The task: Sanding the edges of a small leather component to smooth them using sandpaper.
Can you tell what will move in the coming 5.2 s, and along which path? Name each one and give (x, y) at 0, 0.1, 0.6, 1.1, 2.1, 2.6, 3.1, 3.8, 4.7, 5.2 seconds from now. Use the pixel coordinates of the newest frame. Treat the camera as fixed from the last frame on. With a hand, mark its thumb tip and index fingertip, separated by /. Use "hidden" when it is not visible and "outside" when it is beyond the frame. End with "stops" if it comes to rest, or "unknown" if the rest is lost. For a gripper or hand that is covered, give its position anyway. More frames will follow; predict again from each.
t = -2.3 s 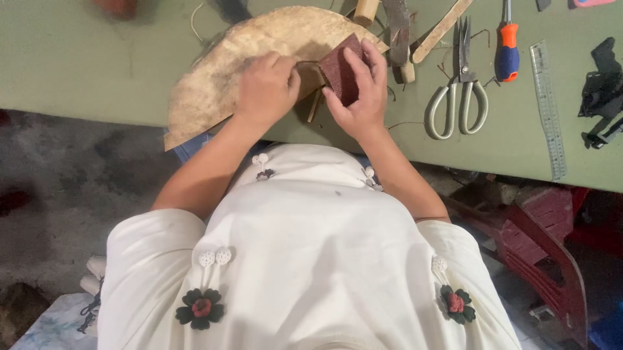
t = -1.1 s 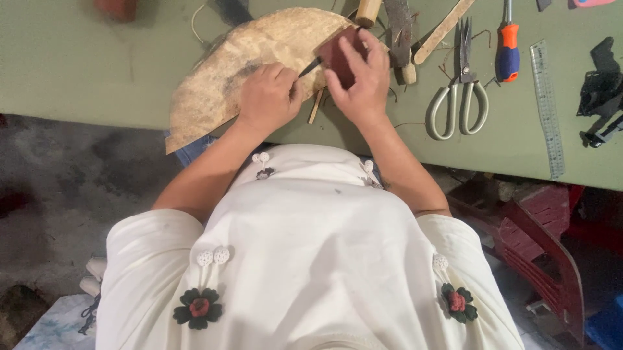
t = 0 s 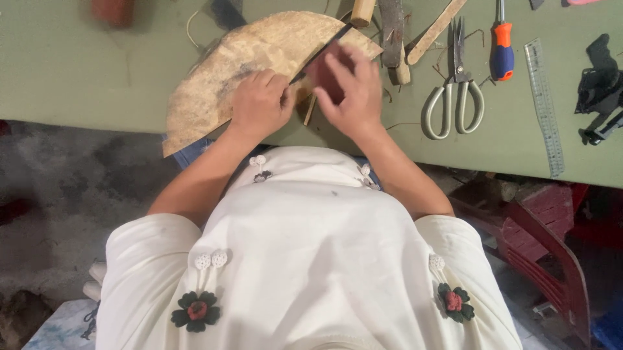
reddish-brown sandpaper block: (329, 72) (324, 75) (335, 60) (331, 66) (332, 64) (320, 76) (340, 56) (344, 53) (345, 60) (322, 65)
thin dark leather strip: (317, 54) (314, 55) (308, 66) (313, 60) (312, 63) (315, 52) (311, 61) (306, 60) (310, 50) (306, 67)
left hand: (286, 84)/(282, 93) (285, 87)/(282, 91) (286, 87)/(283, 92) (286, 85)/(281, 93) (285, 89)/(281, 94) (284, 90)/(281, 93) (285, 88)/(281, 93) (277, 96)/(276, 100) (279, 84)/(286, 71) (288, 87)/(287, 95)
right hand: (317, 86)/(328, 55) (312, 90)/(318, 59) (323, 76)/(334, 45) (318, 81)/(326, 51) (320, 80)/(327, 49) (309, 96)/(313, 64) (329, 72)/(336, 43) (332, 68)/(343, 40) (329, 75)/(345, 44) (310, 84)/(319, 50)

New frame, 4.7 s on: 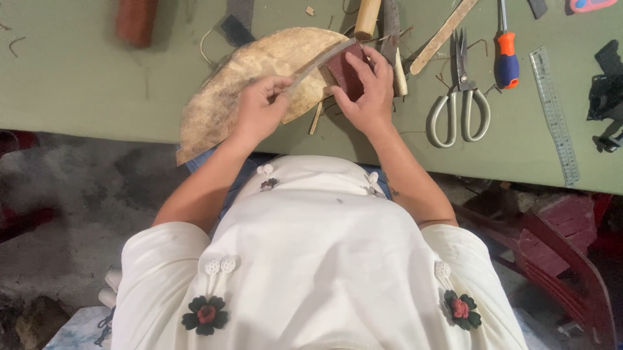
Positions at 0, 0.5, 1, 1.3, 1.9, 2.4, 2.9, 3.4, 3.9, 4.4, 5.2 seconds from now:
reddish-brown sandpaper block: (349, 71) (327, 76) (314, 86) (327, 75) (317, 87) (342, 65) (322, 80) (319, 76) (338, 59) (336, 69) (324, 73)
thin dark leather strip: (314, 62) (311, 78) (321, 50) (301, 89) (337, 55) (313, 68) (317, 56) (316, 51) (309, 65) (308, 70) (301, 79)
left hand: (285, 95)/(292, 83) (294, 97)/(293, 105) (288, 94)/(286, 101) (293, 98)/(294, 104) (294, 102)/(290, 109) (293, 103)/(292, 110) (292, 105)/(291, 111) (293, 110)/(293, 111) (293, 114)/(291, 115) (286, 107)/(284, 115) (310, 122)/(302, 86)
right hand: (333, 86)/(348, 56) (316, 94)/(323, 62) (302, 103)/(311, 73) (316, 92)/(325, 61) (309, 107)/(312, 77) (332, 77)/(345, 47) (313, 96)/(320, 64) (312, 94)/(314, 63) (325, 74)/(335, 43) (325, 84)/(337, 55) (310, 91)/(322, 60)

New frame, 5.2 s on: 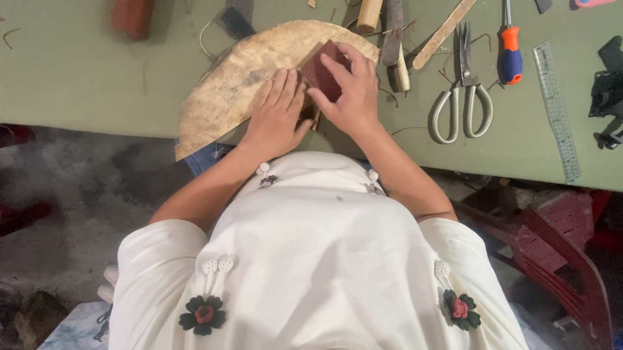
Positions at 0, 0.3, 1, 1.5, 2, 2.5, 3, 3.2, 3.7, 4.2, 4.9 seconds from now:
reddish-brown sandpaper block: (325, 70) (334, 59) (335, 54) (331, 61) (340, 65) (343, 64) (344, 62) (363, 56) (345, 65) (340, 74) (330, 79)
thin dark leather strip: (302, 76) (305, 70) (308, 69) (311, 59) (315, 56) (313, 75) (316, 54) (316, 60) (314, 77) (311, 83) (307, 84)
left hand: (311, 120)/(303, 83) (310, 120)/(305, 86) (309, 117)/(304, 93) (308, 114)/(304, 92) (300, 84)/(300, 67) (298, 85)/(303, 79) (301, 82)/(305, 68) (301, 82)/(304, 73) (293, 92)/(302, 88) (298, 95)/(302, 89) (298, 95)/(302, 89)
right hand: (311, 88)/(323, 57) (324, 72)/(335, 44) (323, 69)/(335, 39) (321, 76)/(328, 48) (327, 79)/(340, 52) (329, 78)/(344, 48) (330, 76)/(346, 45) (350, 66)/(369, 37) (333, 77)/(346, 47) (326, 87)/(341, 58) (318, 94)/(326, 65)

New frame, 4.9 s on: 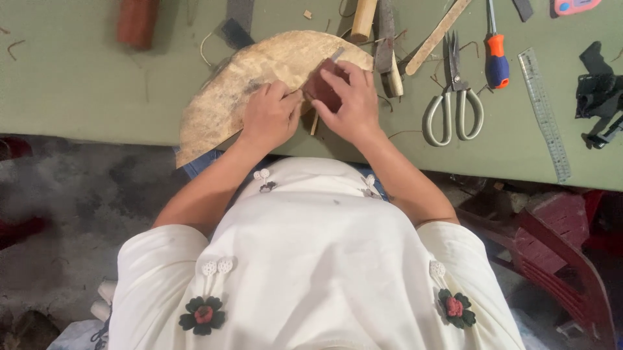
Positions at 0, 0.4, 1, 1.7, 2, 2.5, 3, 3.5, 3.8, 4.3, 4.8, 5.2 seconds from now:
reddish-brown sandpaper block: (326, 86) (329, 82) (324, 86) (331, 68) (342, 62) (336, 76) (341, 93) (348, 89) (336, 96) (341, 86) (339, 89) (343, 97)
thin dark leather strip: (305, 90) (305, 90) (333, 51) (308, 84) (313, 75) (311, 89) (325, 55) (288, 48) (294, 45) (298, 44) (296, 44) (331, 63)
left hand: (296, 101)/(300, 96) (296, 101)/(298, 101) (297, 102)/(298, 100) (295, 102)/(299, 94) (295, 102)/(298, 95) (294, 102)/(294, 102) (316, 55)/(314, 46) (307, 42)/(308, 52) (295, 46)/(297, 42) (290, 45)/(287, 50) (297, 44)/(292, 46) (325, 64)/(323, 69)
right hand: (315, 100)/(323, 72) (318, 96)/(328, 67) (314, 101)/(320, 73) (321, 81)/(331, 53) (332, 73)/(345, 46) (325, 90)/(336, 63) (326, 106)/(336, 79) (329, 102)/(343, 73) (316, 109)/(329, 81) (323, 98)/(339, 72) (324, 98)/(339, 74) (350, 62)/(356, 33)

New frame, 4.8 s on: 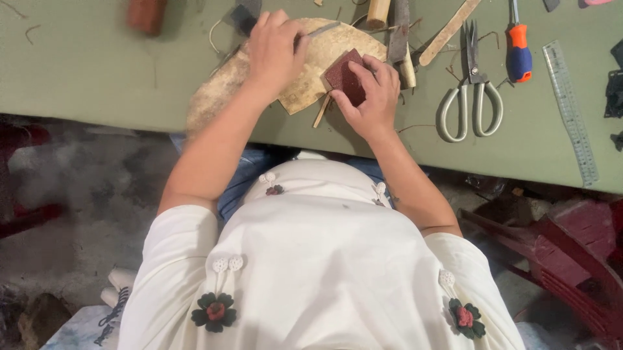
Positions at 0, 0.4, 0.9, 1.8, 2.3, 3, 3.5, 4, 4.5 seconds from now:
thin dark leather strip: (307, 35) (342, 53) (339, 64) (372, 58) (374, 37) (335, 95) (325, 100) (330, 107) (344, 73)
left hand: (308, 35)/(303, 37) (336, 54)/(332, 58) (334, 66)/(334, 67) (324, 91)/(330, 91) (334, 108)/(335, 115) (310, 72)/(312, 82) (326, 66)/(327, 73) (339, 85)/(339, 75) (322, 93)/(328, 79)
right hand: (334, 89)/(350, 65) (361, 51)/(368, 22) (346, 79)/(347, 54) (400, 49)/(401, 48) (402, 64)/(409, 54) (359, 93)/(351, 91) (348, 118)/(339, 116) (334, 113)/(337, 113) (344, 101)/(346, 100)

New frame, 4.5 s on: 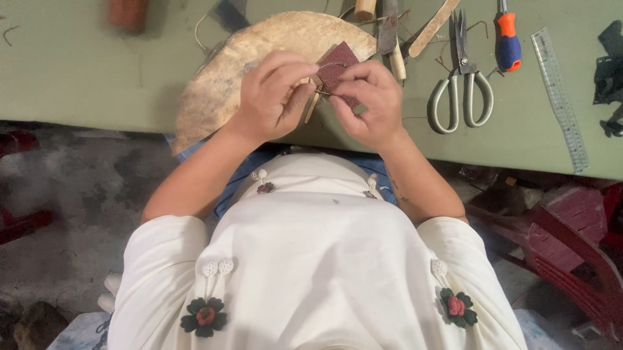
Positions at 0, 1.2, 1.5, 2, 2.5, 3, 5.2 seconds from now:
thin dark leather strip: (332, 64) (325, 85) (325, 86) (325, 87) (326, 85) (332, 80) (296, 55)
left hand: (310, 85)/(316, 70) (315, 96)/(323, 94) (317, 95)/(319, 107) (317, 98)/(322, 103) (321, 102)/(324, 97) (316, 80)/(321, 84) (288, 69)/(290, 68)
right hand: (333, 93)/(335, 92) (328, 94)/(329, 91) (326, 97)/(328, 88) (325, 97)/(327, 88) (328, 93)/(330, 91) (338, 85)/(341, 74) unknown

